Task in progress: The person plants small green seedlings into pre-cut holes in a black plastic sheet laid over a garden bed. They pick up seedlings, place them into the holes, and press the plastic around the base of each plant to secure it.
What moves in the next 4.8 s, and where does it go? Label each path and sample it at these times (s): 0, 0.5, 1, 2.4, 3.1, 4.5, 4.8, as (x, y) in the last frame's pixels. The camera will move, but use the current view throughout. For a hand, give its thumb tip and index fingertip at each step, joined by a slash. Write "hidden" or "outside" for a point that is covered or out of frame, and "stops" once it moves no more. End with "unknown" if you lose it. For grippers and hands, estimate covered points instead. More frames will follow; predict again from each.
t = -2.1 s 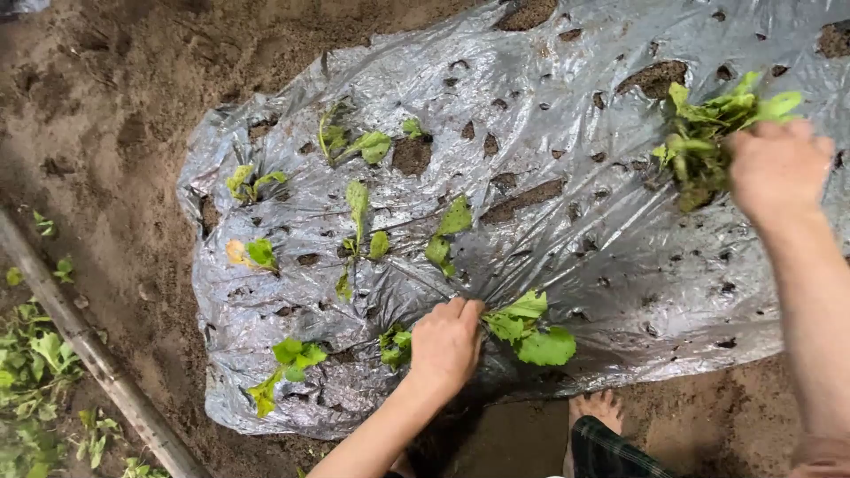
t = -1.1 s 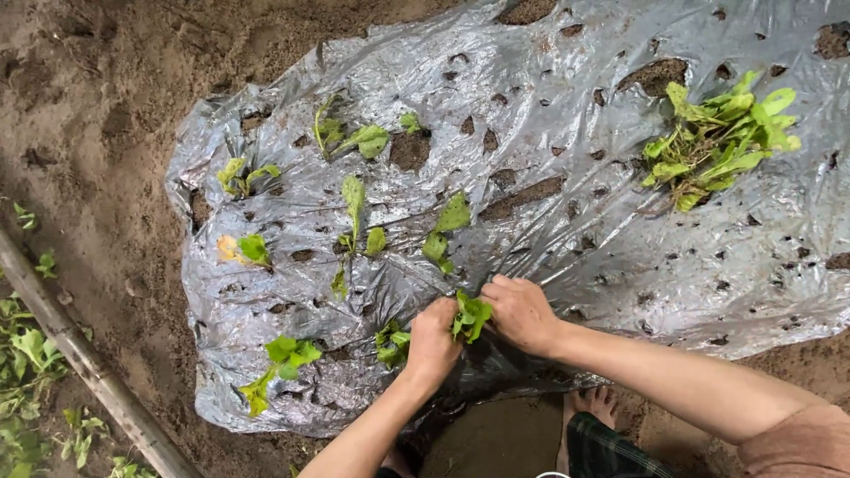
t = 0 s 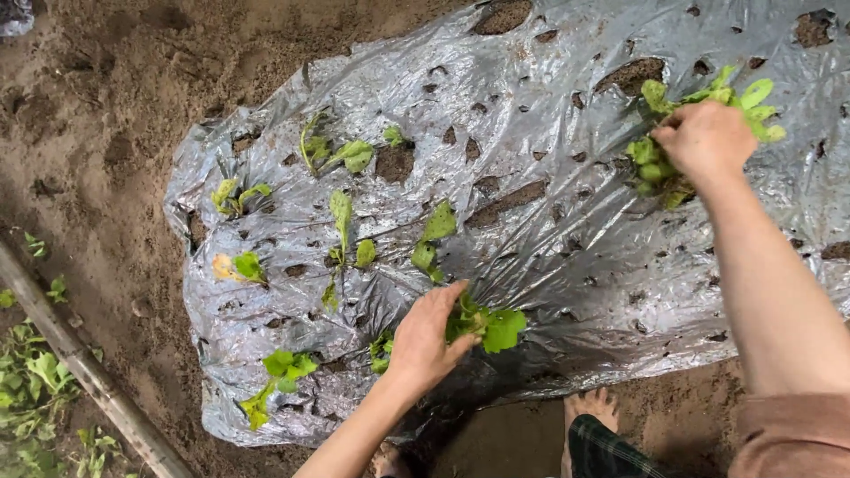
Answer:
tiny green seedling: hidden (662, 100) hidden hidden (499, 96) stops
left hand: (476, 339)/(462, 283) (499, 333)/(493, 290) (503, 331)/(495, 290) (492, 323)/(481, 287) (505, 337)/(495, 295) (517, 335)/(511, 297) (517, 336)/(512, 294)
right hand: (650, 131)/(669, 134) (681, 109)/(678, 106) (519, 99)/(521, 100) (506, 117)/(505, 103) (547, 99)/(558, 91) (710, 158)/(713, 145) (747, 152)/(778, 128)

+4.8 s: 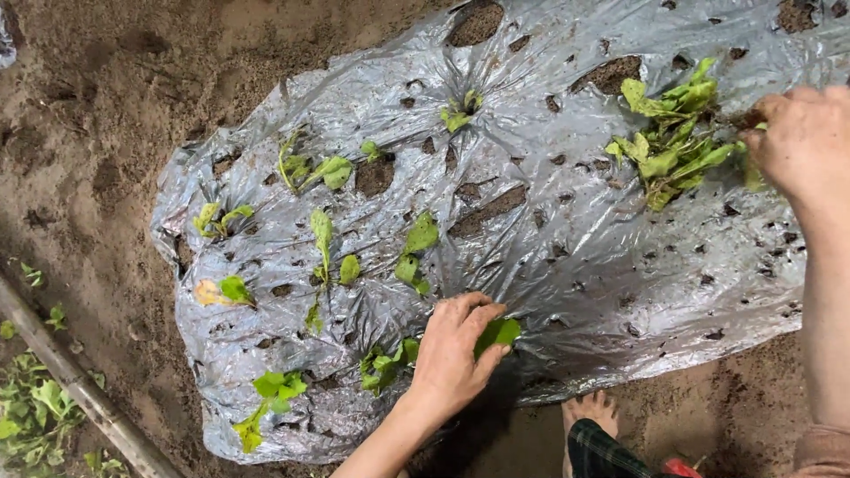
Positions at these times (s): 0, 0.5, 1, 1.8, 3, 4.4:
seedling with rounded green and yellowish leaves: hidden hidden (711, 139) (703, 117) hidden hidden
thin seedling with a long pale stem: (750, 165) (743, 197) stops
right hand: (738, 143)/(768, 116) (677, 131)/(708, 129) (746, 118)/(751, 115) (716, 146)/(685, 114) (523, 213)/(515, 209) (512, 212)/(519, 226)

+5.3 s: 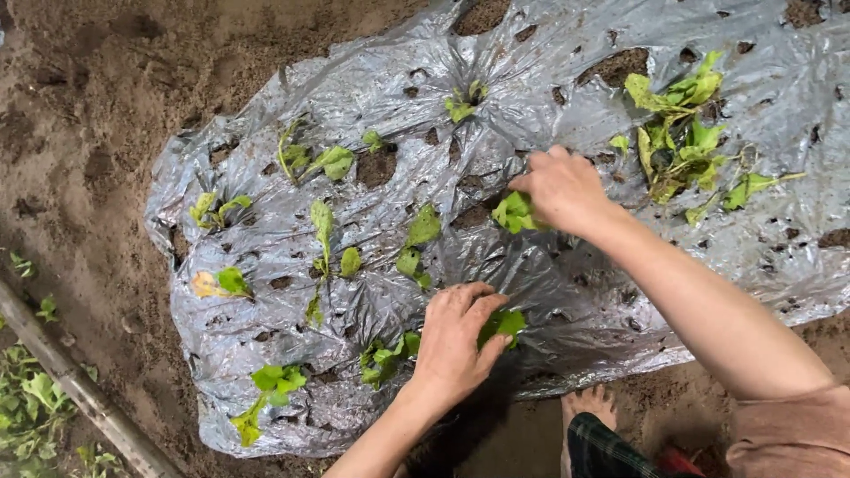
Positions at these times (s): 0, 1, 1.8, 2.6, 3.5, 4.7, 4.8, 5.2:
seedling with one round crinkled leaf: hidden (817, 73) (595, 291) (560, 325) (587, 300) stops
bunch of loose seedlings: (680, 146) (680, 146) (680, 146) (680, 146) (785, 119) (757, 135) stops
left hand: (509, 337)/(502, 295) (574, 403)/(576, 373) (523, 375)/(534, 337) (523, 372)/(534, 336) (517, 368)/(530, 334) (514, 377)/(534, 341) (509, 378)/(532, 345) (521, 380)/(536, 346)
right hand: (543, 203)/(514, 184) (767, 95)/(783, 100) (570, 307)/(565, 306) (556, 304)/(578, 323) (749, 129)/(806, 88) (609, 87)/(614, 88) (601, 85)/(605, 100) (598, 69)/(590, 72)

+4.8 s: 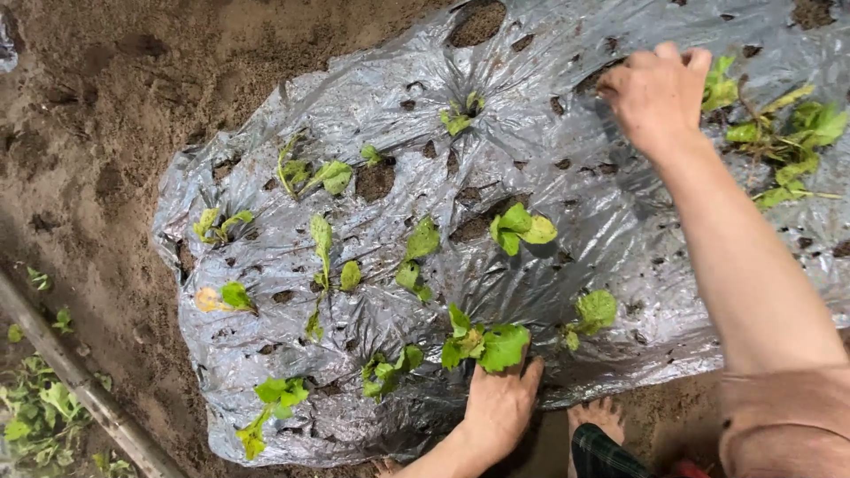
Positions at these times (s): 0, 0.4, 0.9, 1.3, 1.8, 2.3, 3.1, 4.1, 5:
left hand: (515, 391)/(538, 357) (527, 394)/(541, 358) (515, 374)/(535, 348) (531, 391)/(544, 354) (535, 387)/(543, 356) (524, 390)/(541, 357) (512, 394)/(538, 359) (516, 393)/(540, 357) (525, 388)/(537, 354)
right hand: (605, 94)/(609, 109) (601, 77)/(593, 79) (596, 78)/(596, 77) (592, 88)/(616, 103) (561, 109)/(570, 107) (558, 82)/(553, 64) (558, 101)/(570, 88) (563, 106)/(572, 94) (702, 107)/(713, 93)

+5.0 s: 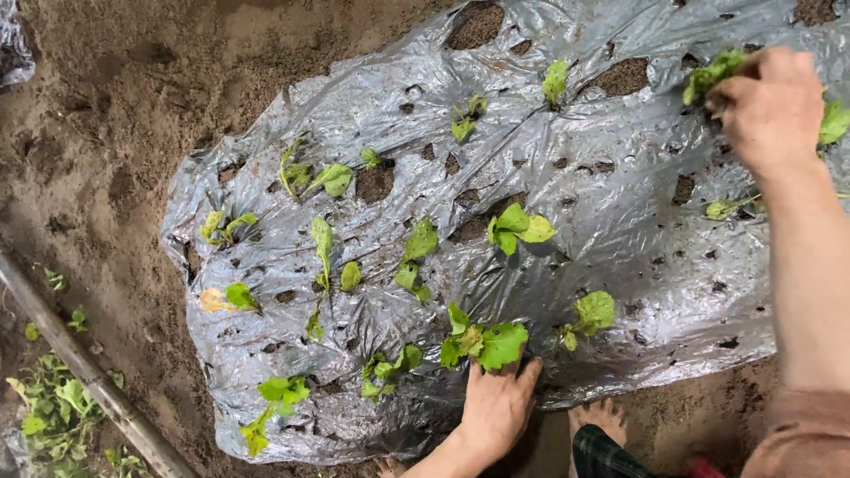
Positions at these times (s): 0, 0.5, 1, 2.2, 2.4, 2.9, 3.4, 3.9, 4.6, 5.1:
seedling with several pale oval leaves: (713, 76) (570, 343) (567, 359) hidden hidden (594, 299) (557, 279) (562, 301) (565, 295) (572, 299)
left hand: (525, 390)/(537, 356) (535, 332)/(527, 298) (538, 335)/(535, 337) (588, 293)/(589, 242) (586, 292)/(587, 243) (570, 256)/(572, 247) (522, 259)/(522, 256) (526, 279)/(531, 269) (527, 297)/(521, 296) (538, 307)/(535, 304)
right hand: (702, 107)/(714, 93) (538, 319)/(530, 319) (548, 338)/(555, 339) (597, 209)/(598, 195) (594, 216)/(597, 196) (583, 289)/(582, 273) (565, 295)/(551, 266) (550, 296)/(546, 283) (568, 306)/(558, 286) (560, 303)/(539, 289)

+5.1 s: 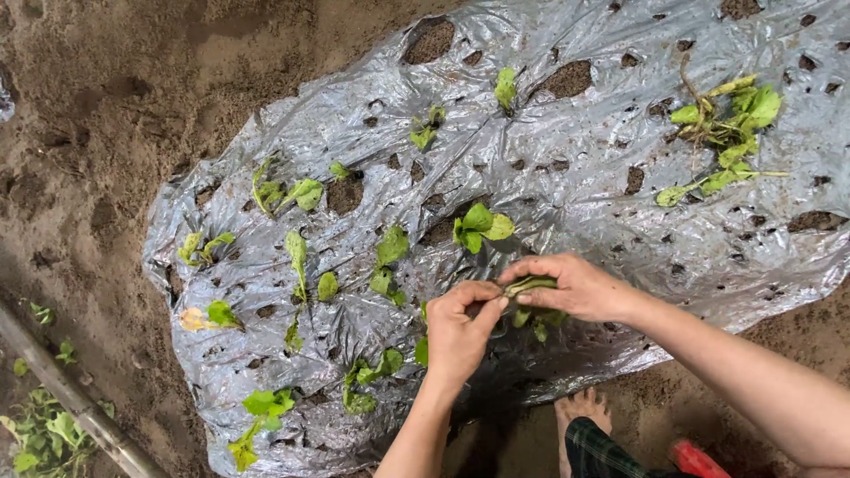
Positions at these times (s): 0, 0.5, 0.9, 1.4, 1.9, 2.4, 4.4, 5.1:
seedling with several pale oval leaves: (533, 289) (577, 205) hidden hidden hidden (551, 204) stops
leafy seedling with a thick stem: hidden hidden hidden hidden hidden hidden (808, 58) (530, 272)
left hand: (502, 300)/(499, 298) (556, 307)/(550, 267) (555, 289)/(553, 251) (547, 285)/(549, 250) (549, 287)/(548, 253) (552, 294)/(552, 257) (541, 335)/(534, 291) (501, 302)/(499, 279)
right hand: (522, 295)/(503, 283) (582, 203)/(584, 201) (562, 199)/(567, 205) (559, 201)/(561, 205) (546, 204)/(553, 209) (561, 212)/(544, 190) (834, 30)/(823, 20) (534, 271)/(521, 273)

